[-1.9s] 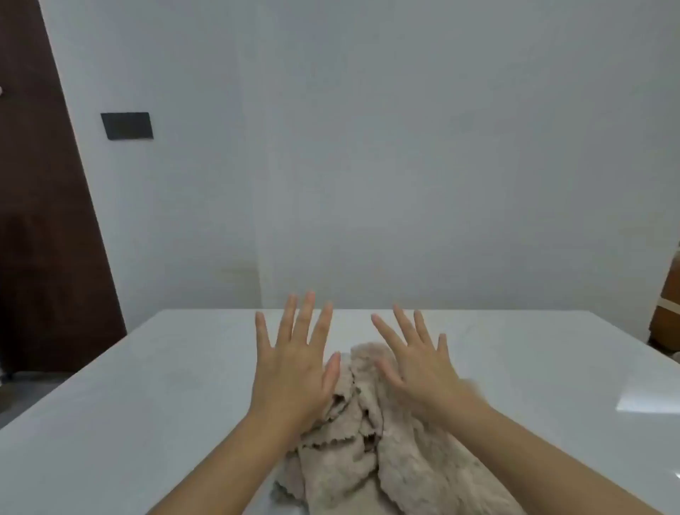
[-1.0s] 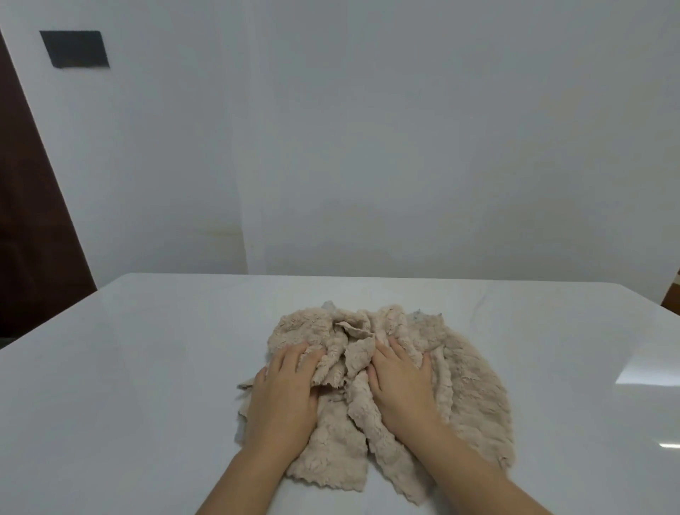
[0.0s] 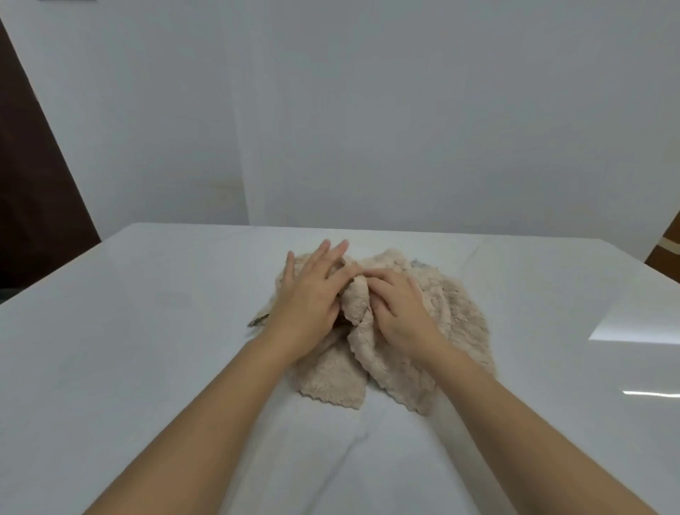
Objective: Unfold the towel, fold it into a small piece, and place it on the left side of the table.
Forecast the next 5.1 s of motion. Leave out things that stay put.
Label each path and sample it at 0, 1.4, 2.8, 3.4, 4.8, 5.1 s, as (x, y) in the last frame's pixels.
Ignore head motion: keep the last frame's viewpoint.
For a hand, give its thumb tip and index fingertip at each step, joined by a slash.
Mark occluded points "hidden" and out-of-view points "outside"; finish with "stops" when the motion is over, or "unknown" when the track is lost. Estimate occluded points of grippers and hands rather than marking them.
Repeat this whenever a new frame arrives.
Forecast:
beige textured towel: (385, 334) (368, 454) (349, 371) (359, 451) (355, 412) (351, 387)
pile of beige and gray towels: (367, 319) (367, 282) stops
left hand: (334, 292)/(359, 259) (256, 248)/(258, 269) (291, 289)/(284, 260) (340, 397)/(332, 350) (258, 354)/(256, 380) (277, 338)/(267, 340)
right hand: (368, 288)/(349, 283) (373, 262)/(376, 267) (397, 291)/(402, 276) (380, 393)/(383, 351) (448, 353)/(463, 382) (429, 338)/(434, 346)

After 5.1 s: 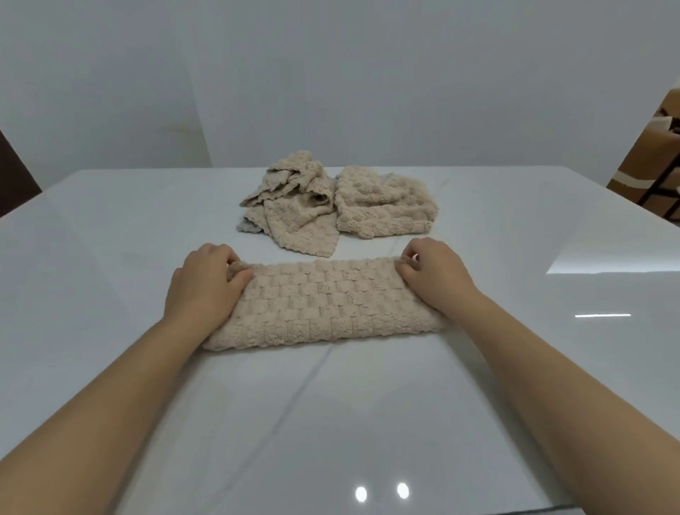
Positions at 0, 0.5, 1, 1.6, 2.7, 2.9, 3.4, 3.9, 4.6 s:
beige textured towel: (327, 303) (324, 302) (323, 299) (328, 284) (334, 316) (337, 315) (332, 316) (333, 316) (338, 315)
left hand: (250, 265)/(239, 268) (252, 268)/(245, 261) (250, 268)/(247, 260) (232, 243)/(242, 260) (237, 273)/(229, 259) (285, 267)/(284, 234) (291, 299)/(284, 266) (291, 299)/(285, 265) (307, 303)/(299, 268)
right hand: (401, 256)/(406, 263) (404, 266)/(406, 257) (403, 270)/(405, 247) (418, 236)/(414, 238) (422, 260)/(430, 263) (404, 259)/(405, 232) (361, 296)/(359, 264) (381, 296)/(382, 265) (384, 296)/(385, 265)

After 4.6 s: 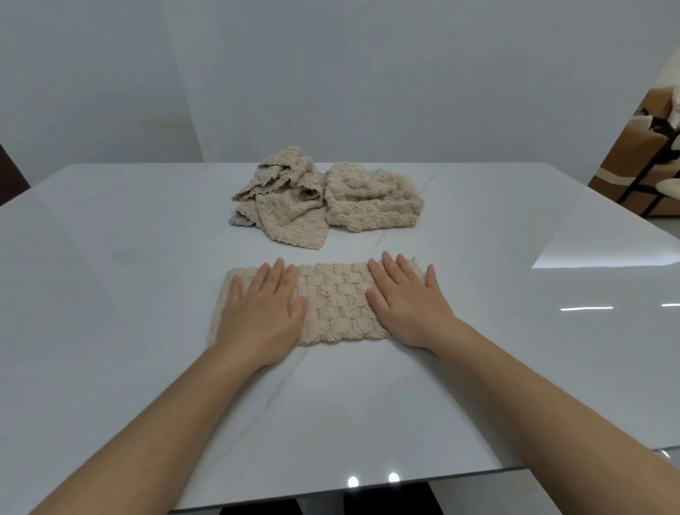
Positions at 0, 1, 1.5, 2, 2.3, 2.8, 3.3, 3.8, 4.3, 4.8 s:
beige textured towel: (327, 303) (312, 302) (306, 303) (309, 302) (306, 303) (302, 302) (367, 293) (367, 297) (360, 299) (378, 314)
left hand: (298, 292)/(291, 259) (246, 282)/(237, 289) (221, 278)/(198, 281) (296, 292)/(292, 260) (221, 277)/(200, 286) (237, 287)/(227, 289) (335, 230)/(353, 254) (352, 284)/(345, 253) (326, 261)/(326, 247) (341, 312)/(332, 299)
right hand: (370, 285)/(372, 256) (320, 295)/(324, 261) (301, 295)/(306, 260) (321, 292)/(321, 260) (317, 286)/(318, 254) (295, 298)/(298, 265) (369, 240)/(356, 262) (375, 258)/(384, 263) (377, 263)/(394, 236) (365, 270)/(368, 254)

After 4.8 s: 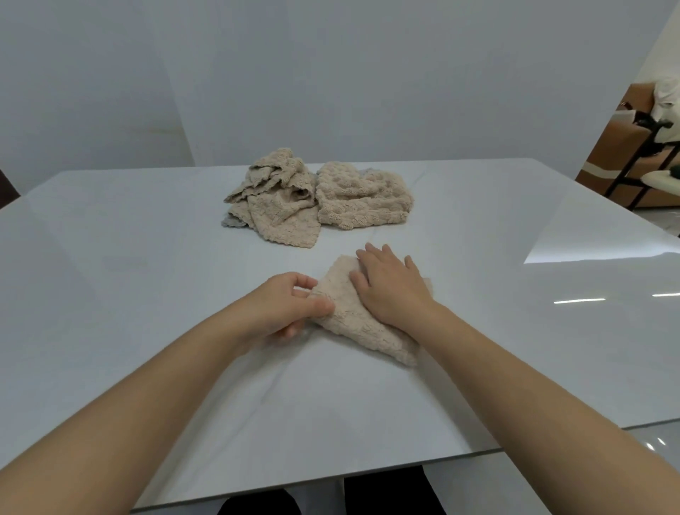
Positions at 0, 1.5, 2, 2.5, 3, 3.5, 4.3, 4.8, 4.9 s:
beige textured towel: (370, 308) (320, 294) (322, 297) (323, 298) (312, 304) (318, 308) (209, 292) (79, 274) (65, 271)
left hand: (334, 307)/(324, 295) (321, 275)/(308, 249) (322, 278)/(309, 248) (313, 281)/(304, 247) (287, 330)/(275, 250) (311, 297)/(291, 261) (164, 273)/(158, 278) (15, 256)/(8, 263) (1, 253)/outside
right hand: (356, 266)/(359, 251) (349, 301)/(369, 308) (375, 315)/(374, 318) (330, 282)/(332, 250) (356, 253)/(353, 256) (329, 292)/(329, 259) (225, 291)/(231, 260) (71, 278)/(91, 248) (58, 278)/(76, 246)

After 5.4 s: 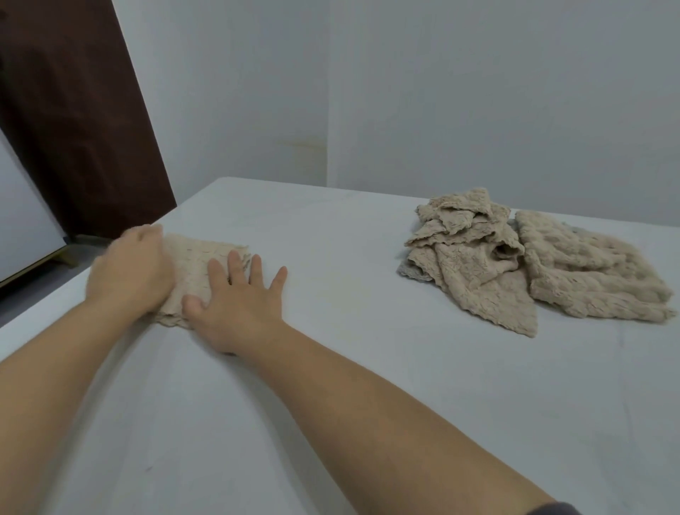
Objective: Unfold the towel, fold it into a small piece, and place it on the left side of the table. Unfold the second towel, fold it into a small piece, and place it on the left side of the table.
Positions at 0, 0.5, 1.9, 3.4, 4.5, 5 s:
beige textured towel: (191, 278) (180, 283) (177, 273) stops
beige textured towel: (464, 217) (464, 217) (525, 176) (570, 486) (582, 485) (547, 470)
left hand: (161, 250)/(159, 243) (216, 250)/(213, 225) (514, 106)/(525, 113) (477, 321)/(467, 337) (561, 388)/(521, 322) (540, 418)/(500, 350)
right hand: (193, 293)/(216, 258) (280, 287)/(290, 257) (599, 146)/(583, 149) outside (668, 398)/(653, 342) (593, 413)/(573, 356)

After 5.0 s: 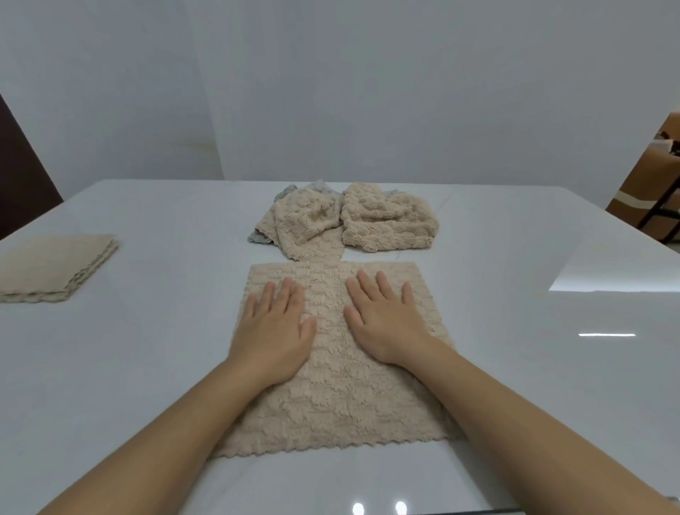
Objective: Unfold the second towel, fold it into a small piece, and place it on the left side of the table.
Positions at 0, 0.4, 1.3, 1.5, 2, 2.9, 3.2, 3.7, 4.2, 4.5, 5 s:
beige textured towel: (338, 350) (336, 351) (331, 348) (330, 348) (335, 349) (339, 347) (337, 344) (335, 360) (336, 316) stops
left hand: (311, 311)/(297, 277) (324, 289)/(316, 262) (285, 316)/(263, 279) (314, 344)/(296, 296) (312, 345)/(294, 302) (318, 421)/(322, 410) (256, 418)/(269, 402) (235, 376)/(241, 379) (257, 279)/(252, 289) (262, 276)/(253, 281) (267, 284)/(257, 286)
right hand: (347, 303)/(349, 274) (341, 289)/(340, 265) (374, 284)/(382, 262) (375, 284)/(383, 262) (366, 333)/(365, 300) (392, 419)/(372, 402) (419, 396)/(403, 387) (447, 368)/(441, 374) (417, 276)/(431, 297) (404, 275)/(404, 279) (405, 297)/(405, 290)

